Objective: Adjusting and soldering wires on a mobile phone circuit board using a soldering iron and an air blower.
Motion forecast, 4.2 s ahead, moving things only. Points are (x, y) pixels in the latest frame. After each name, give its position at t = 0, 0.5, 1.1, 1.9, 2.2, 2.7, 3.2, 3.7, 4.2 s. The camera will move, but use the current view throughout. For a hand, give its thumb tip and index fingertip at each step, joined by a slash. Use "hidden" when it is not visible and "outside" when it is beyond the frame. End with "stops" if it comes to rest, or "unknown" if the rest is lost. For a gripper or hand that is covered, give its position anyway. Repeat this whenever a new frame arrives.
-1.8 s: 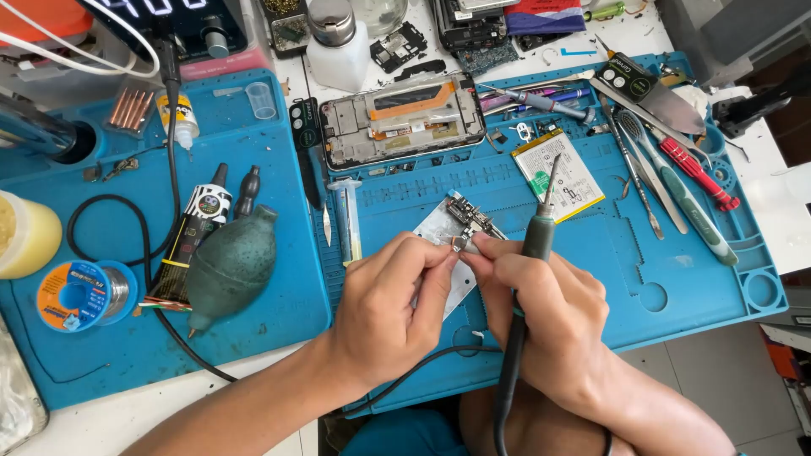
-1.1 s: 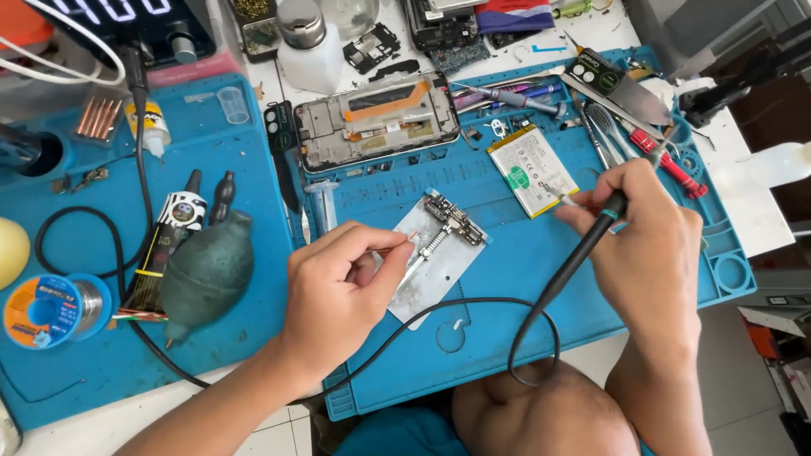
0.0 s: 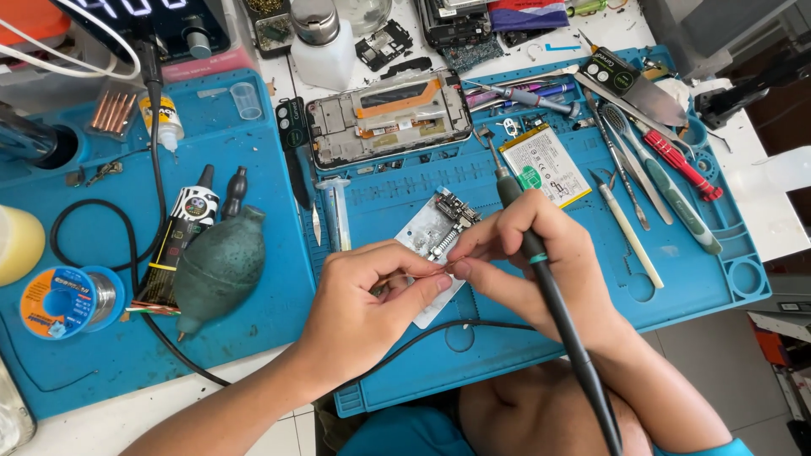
black soldering iron with green grip: (541, 266) (568, 233) (630, 212) (542, 239) (570, 181) (604, 186) (547, 251) (532, 304) (590, 230)
copper desoldering wick on green spool: (418, 275) (421, 271) (390, 259) (419, 251) (411, 237) (401, 248) (402, 248) (396, 233) (422, 250)
left hand: (448, 281)/(443, 281) (441, 276)/(444, 285) (419, 256)/(421, 264) (444, 250)/(447, 249) (435, 232)/(437, 248) (430, 236)/(433, 241) (426, 244)/(426, 250) (413, 225)/(415, 234) (433, 250)/(427, 256)
right hand: (459, 266)/(516, 254) (489, 241)/(543, 218) (576, 188)/(632, 192) (469, 230)/(518, 223) (510, 176)/(521, 169) (559, 192)/(538, 185) (501, 257)/(514, 242) (482, 298)/(503, 288) (586, 234)/(561, 190)

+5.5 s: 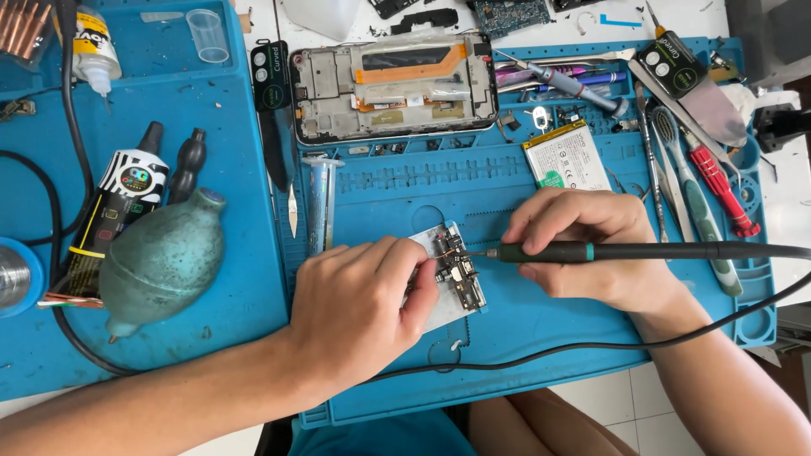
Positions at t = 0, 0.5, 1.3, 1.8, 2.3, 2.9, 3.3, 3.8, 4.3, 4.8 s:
black soldering iron with green grip: (598, 252) (596, 246) (592, 251) (590, 260) (592, 254) (593, 259) (606, 257) (606, 271) (591, 278) (590, 276)

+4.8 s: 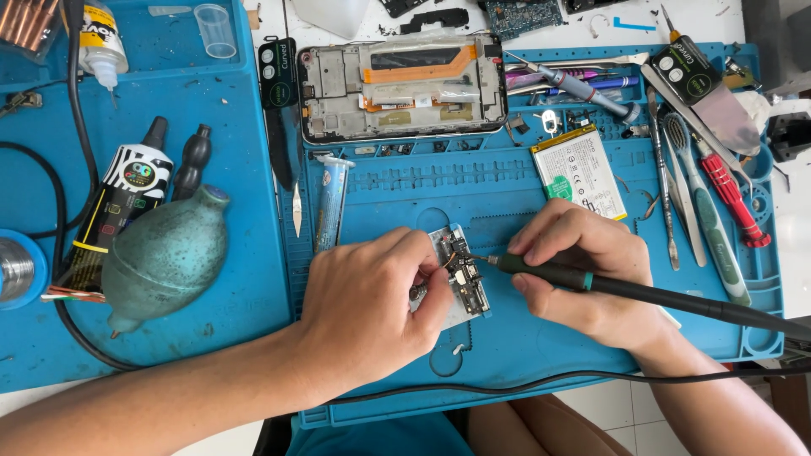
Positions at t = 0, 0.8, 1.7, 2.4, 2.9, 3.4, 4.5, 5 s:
black soldering iron with green grip: (597, 284) (583, 298) (586, 314) (585, 315) (581, 321) (587, 308) stops
right hand: (516, 280)/(537, 265) (503, 287)/(520, 277) (508, 296)/(525, 291) (508, 296)/(525, 290) (507, 299)/(519, 298) (508, 292)/(525, 287) stops

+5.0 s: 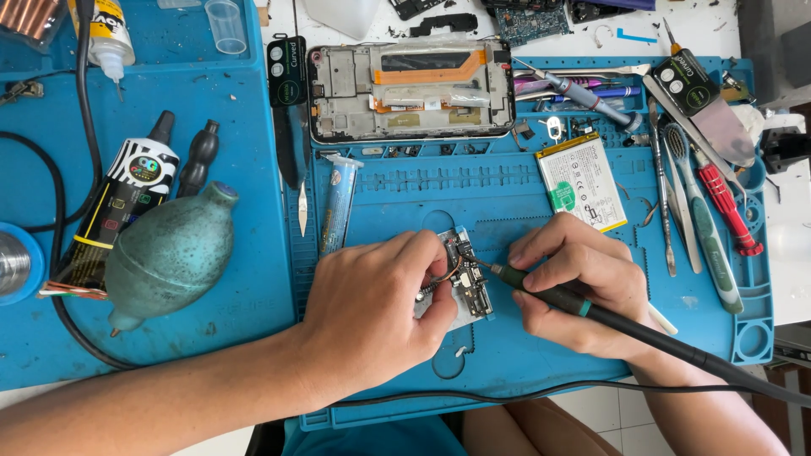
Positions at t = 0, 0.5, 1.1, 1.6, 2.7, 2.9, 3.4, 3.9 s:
black soldering iron with green grip: (593, 312) (593, 310) (594, 312) (593, 312) (594, 313) (593, 313) (596, 313) (616, 295)
right hand: (514, 297)/(532, 290) (515, 296)/(532, 290) (515, 297)/(531, 292) (516, 297)/(534, 292) (517, 300)/(535, 295) (515, 298)/(535, 295) (515, 300)/(537, 294) (538, 290)/(556, 275)

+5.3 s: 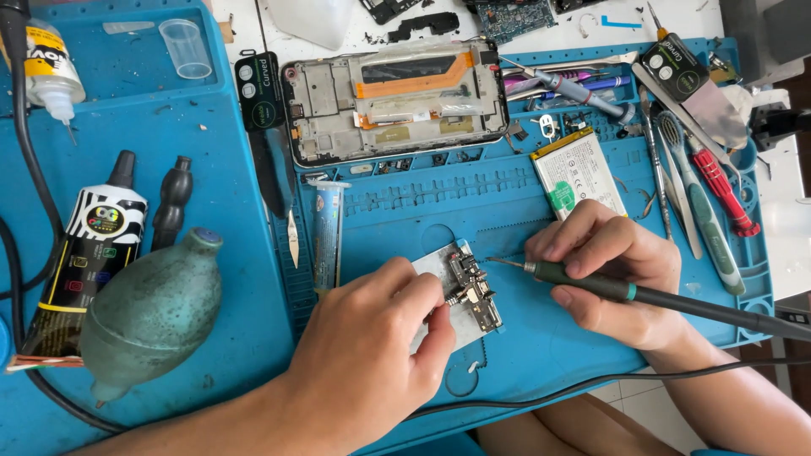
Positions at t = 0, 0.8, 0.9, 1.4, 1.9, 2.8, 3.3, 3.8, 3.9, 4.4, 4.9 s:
black soldering iron with green grip: (640, 294) (633, 305) (627, 306) (622, 307) (618, 306) (617, 310) (616, 312) (617, 305) stops
left hand: (442, 308)/(427, 318) (440, 309)/(426, 323) (439, 309)/(428, 323) (438, 310)/(426, 323) (439, 311)/(425, 325) (443, 306)/(426, 317) (447, 311)/(424, 315) (452, 312)/(426, 311) (452, 313)/(426, 313) (453, 313)/(427, 312) (455, 314)/(433, 294)
right hand: (557, 290)/(577, 275) (547, 302)/(569, 295) (542, 301)/(564, 295) (536, 299)/(556, 294) (534, 298)/(554, 294) (535, 303)/(549, 298) (532, 301)/(547, 295) stops

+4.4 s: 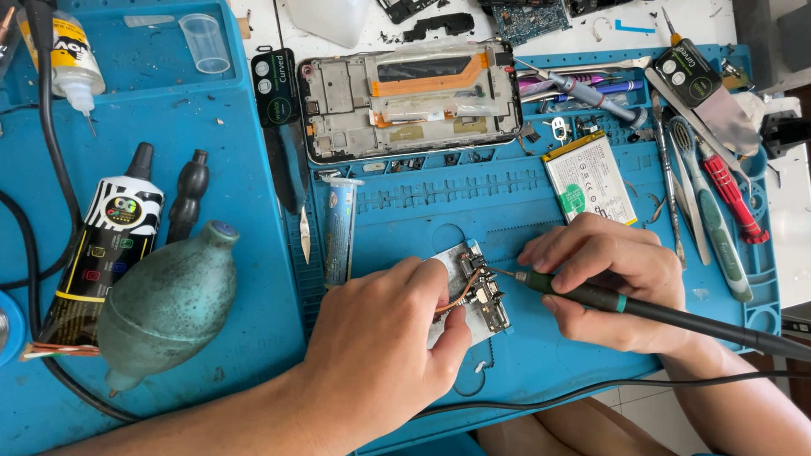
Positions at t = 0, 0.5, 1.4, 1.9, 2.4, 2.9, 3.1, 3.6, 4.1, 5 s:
green rubber air blower: (167, 304) (167, 304) (167, 304) (167, 304) (169, 306) (450, 383) (459, 360) (463, 345) (469, 385) (483, 379)
copper desoldering wick on green spool: (454, 301) (454, 296) (443, 299) (378, 342) (378, 342) (378, 342) (378, 342) (378, 342) hidden hidden
left hand: (463, 311)/(436, 310) (464, 313)/(443, 292) (461, 317)/(443, 296) (381, 361)/(308, 305) (217, 321)/(114, 277) outside/(413, 358) (483, 422)/(438, 335) (474, 394)/(462, 315) (463, 416)/(458, 370) (480, 410)/(482, 361)

